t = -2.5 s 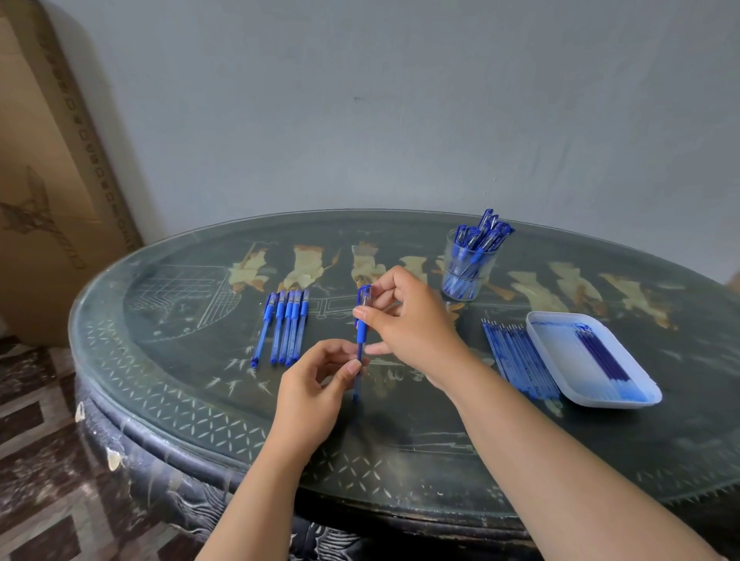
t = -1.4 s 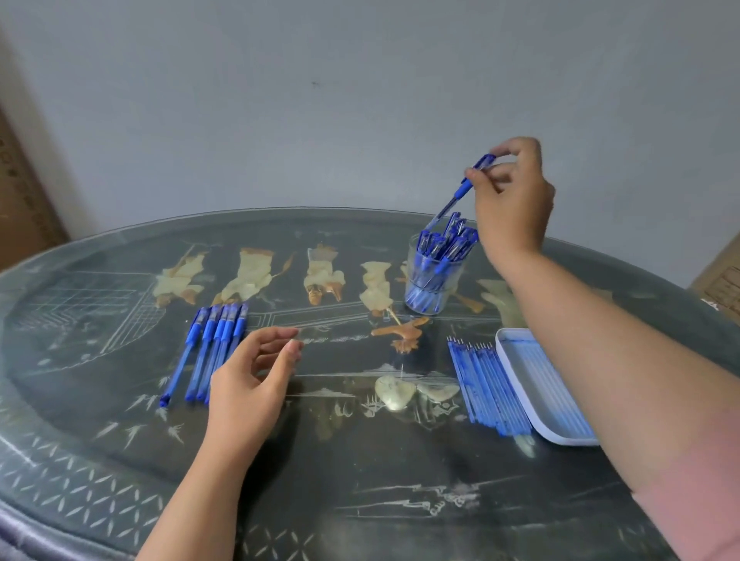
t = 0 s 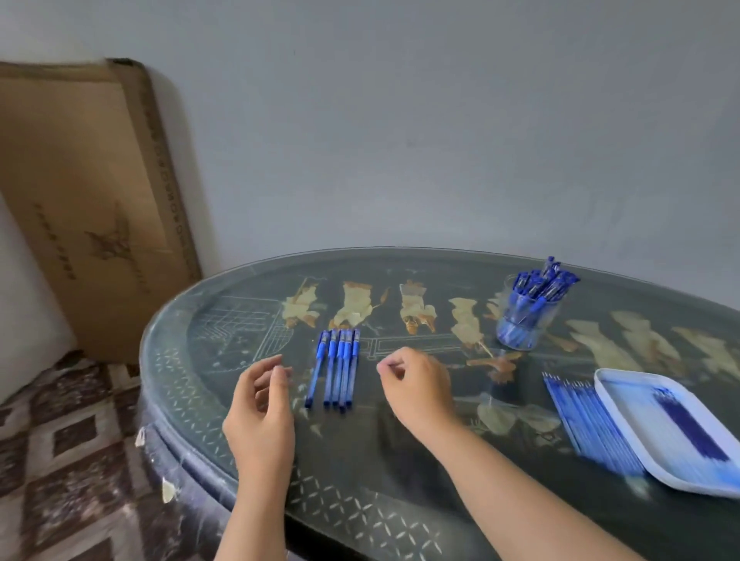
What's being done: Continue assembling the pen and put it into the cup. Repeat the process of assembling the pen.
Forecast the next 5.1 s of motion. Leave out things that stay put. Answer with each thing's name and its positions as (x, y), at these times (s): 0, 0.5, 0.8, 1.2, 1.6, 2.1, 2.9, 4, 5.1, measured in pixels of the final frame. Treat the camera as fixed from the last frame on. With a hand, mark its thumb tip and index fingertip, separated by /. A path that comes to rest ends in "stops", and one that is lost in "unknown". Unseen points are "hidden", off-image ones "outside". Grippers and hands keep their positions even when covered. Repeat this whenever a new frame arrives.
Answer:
blue gel pen: (353, 368) (355, 355) (360, 356) (395, 353) (479, 396) (489, 428) (513, 411) (508, 416) (505, 414)
clear and blue pen cap: (356, 338) (353, 336) (349, 338) (384, 331) (458, 368) (472, 422) (474, 405) (523, 436) (523, 436)
left hand: (278, 372)/(284, 363) (284, 371)/(290, 363) (288, 373)/(295, 366) (310, 380)/(311, 370) (396, 395)/(398, 368) (464, 433)/(476, 420) (447, 408)/(452, 422) (494, 408)/(482, 400) (485, 403)/(479, 401)
right hand: (384, 363)/(381, 366) (360, 362)/(365, 379) (369, 366)/(380, 361) (405, 373)/(397, 381) (497, 422)/(485, 409) (493, 430)/(479, 423) (521, 417)/(506, 412) (512, 420)/(498, 409) (511, 418)/(496, 409)

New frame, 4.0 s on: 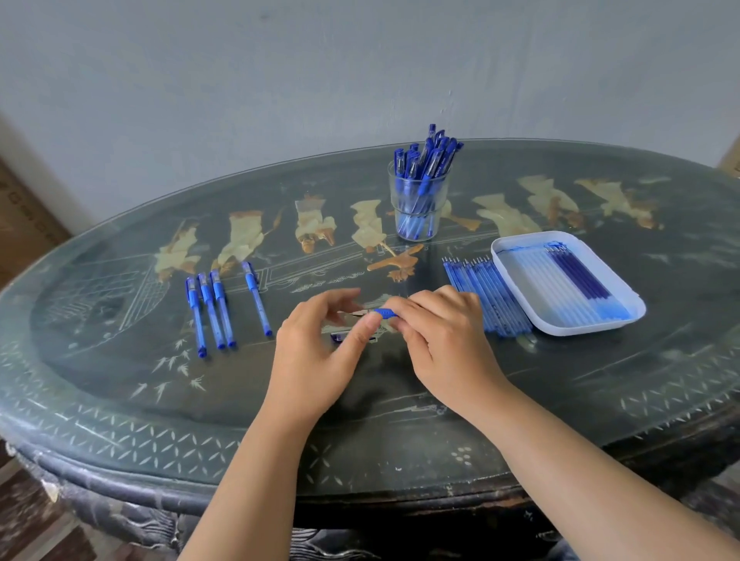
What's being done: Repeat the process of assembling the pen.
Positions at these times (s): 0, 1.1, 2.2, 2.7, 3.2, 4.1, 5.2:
blue gel pen: (393, 315) (389, 314) (395, 309) (405, 300) (383, 318) (345, 315) (332, 308)
small silver pen tip: (360, 312) (357, 312) (338, 348) stops
light blue pen refill: hidden hidden hidden hidden (401, 254) (489, 196) (453, 294)
left hand: (371, 312)/(365, 306) (360, 309)/(362, 308) (342, 355)/(334, 346) (346, 343)/(318, 319) (384, 368)/(373, 349) (346, 352)/(343, 332) (335, 342)/(330, 322)
right hand: (399, 317)/(388, 310) (398, 316)/(387, 310) (406, 312)/(394, 308) (408, 303)/(398, 289) (394, 287)/(386, 275) (507, 171)/(511, 147) (443, 278)/(446, 263)

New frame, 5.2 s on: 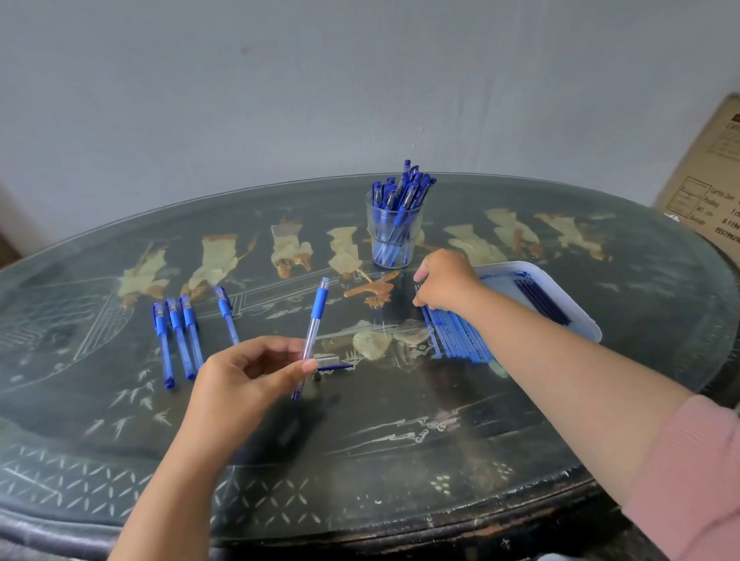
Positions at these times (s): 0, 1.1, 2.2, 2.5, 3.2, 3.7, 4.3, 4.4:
dark blue pen refill: hidden hidden hidden hidden (508, 265) (378, 211) (352, 222) (349, 224)
left hand: (315, 370)/(309, 350) (314, 371)/(307, 352) (321, 364)/(316, 346) (327, 365)/(323, 345) (318, 365)/(314, 340) (314, 374)/(311, 350) (305, 381)/(303, 363) (305, 381)/(302, 364)
right hand: (418, 304)/(421, 289) (426, 299)/(422, 288) (527, 293)/(509, 282) (548, 308)/(529, 296) (530, 283)/(521, 272) (375, 220)/(367, 203) (349, 230)/(341, 214) (350, 231)/(341, 215)

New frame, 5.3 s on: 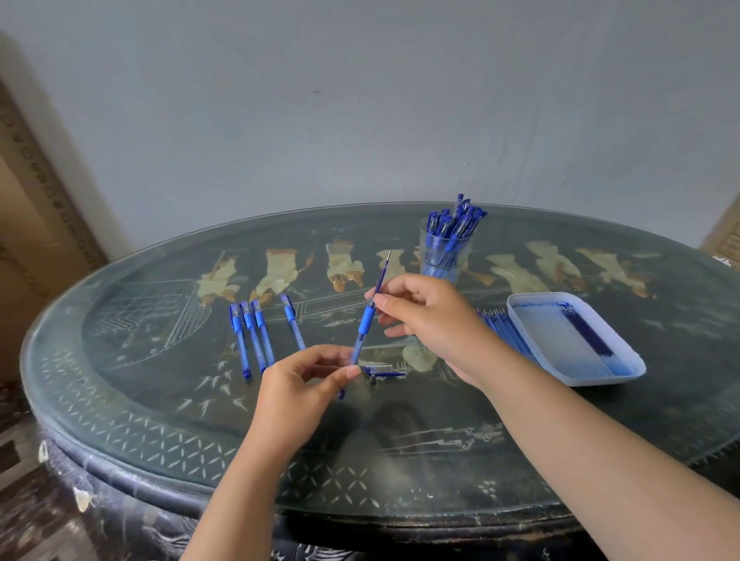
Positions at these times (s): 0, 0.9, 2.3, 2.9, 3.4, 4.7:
clear and blue pen cap: (386, 374) (386, 374) (386, 374) (386, 374) (386, 374) (415, 283)
small silver pen tip: (372, 382) (373, 367) (395, 310) stops
dark blue pen refill: (375, 295) (355, 339) hidden hidden hidden hidden
right hand: (374, 301)/(368, 303) (373, 369)/(377, 369) (398, 309)/(392, 299) (391, 311)/(387, 295) (388, 315)/(378, 313) (413, 287)/(417, 271)

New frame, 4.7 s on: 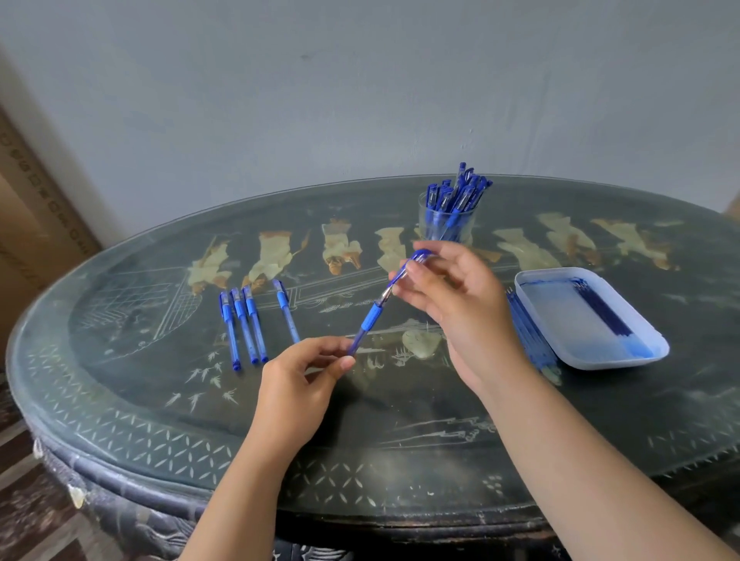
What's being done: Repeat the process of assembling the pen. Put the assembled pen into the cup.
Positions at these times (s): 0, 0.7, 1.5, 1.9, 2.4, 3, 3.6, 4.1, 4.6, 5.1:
blue gel pen: (360, 338) (366, 333) (460, 146) (453, 176) hidden hidden hidden hidden hidden hidden
blue gel pen: (288, 315) (288, 315) (288, 315) (288, 315) (288, 315) (288, 315) (327, 294) (403, 327) (405, 337) (422, 324)
clear and blue pen cap: (410, 265) (393, 290) (488, 98) (456, 149) hidden hidden hidden hidden hidden hidden
clear and blue pen cap: (279, 287) (279, 287) (279, 287) (279, 287) (279, 287) (279, 287) (303, 274) (362, 327) (374, 341) (344, 330)
left hand: (349, 365)/(356, 350) (348, 366)/(357, 353) (367, 317)/(368, 300) (362, 318)/(365, 299) (365, 318)/(368, 300) (224, 325)/(231, 313) (259, 323)/(260, 310) (359, 338)/(366, 323) (374, 337)/(378, 352) (337, 318)/(335, 363)
right hand: (409, 269)/(413, 251) (384, 298)/(397, 293) (476, 129)/(501, 83) (457, 154)/(461, 145) (453, 168)/(452, 175) (297, 306)/(311, 305) (340, 304)/(343, 309) (422, 332)/(416, 325) (411, 331)/(408, 331) (430, 321)/(422, 319)

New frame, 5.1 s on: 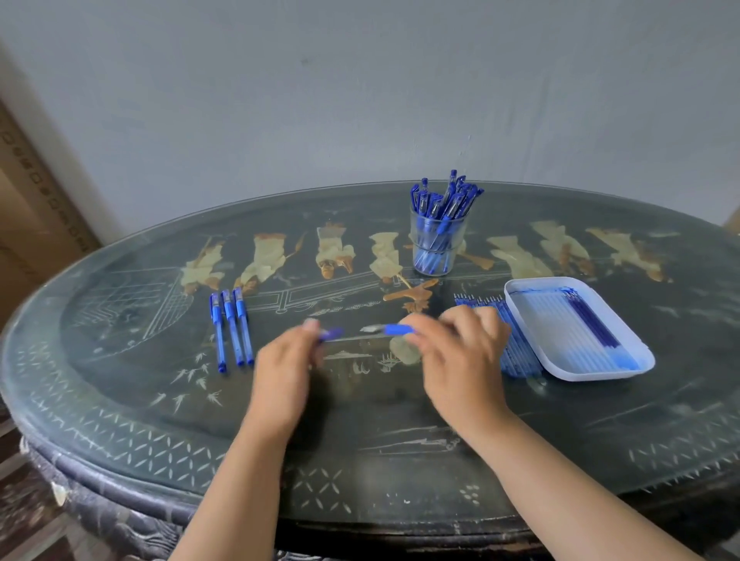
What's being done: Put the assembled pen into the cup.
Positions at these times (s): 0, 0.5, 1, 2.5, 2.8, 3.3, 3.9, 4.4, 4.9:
clear and blue pen cap: (327, 335) (359, 351) (367, 348) stops
small silver pen tip: (371, 330) (376, 313) (366, 330) (360, 330) (359, 331) (360, 332) (356, 332) (349, 360) (355, 361)
left hand: (321, 322)/(318, 367) (360, 360)/(360, 351) (366, 341)/(367, 321) (371, 339)/(365, 318) (366, 337)/(363, 318) (362, 336)/(363, 324) (357, 337)/(360, 330) (341, 369)/(354, 363) (352, 371)/(363, 352)
right hand: (414, 328)/(406, 326) (417, 322)/(411, 308) (405, 331)/(395, 322) (402, 334)/(395, 322) (401, 334)/(395, 322) (400, 335)/(394, 323) (401, 335)/(394, 323) (408, 330)/(402, 318) (407, 330)/(401, 318)

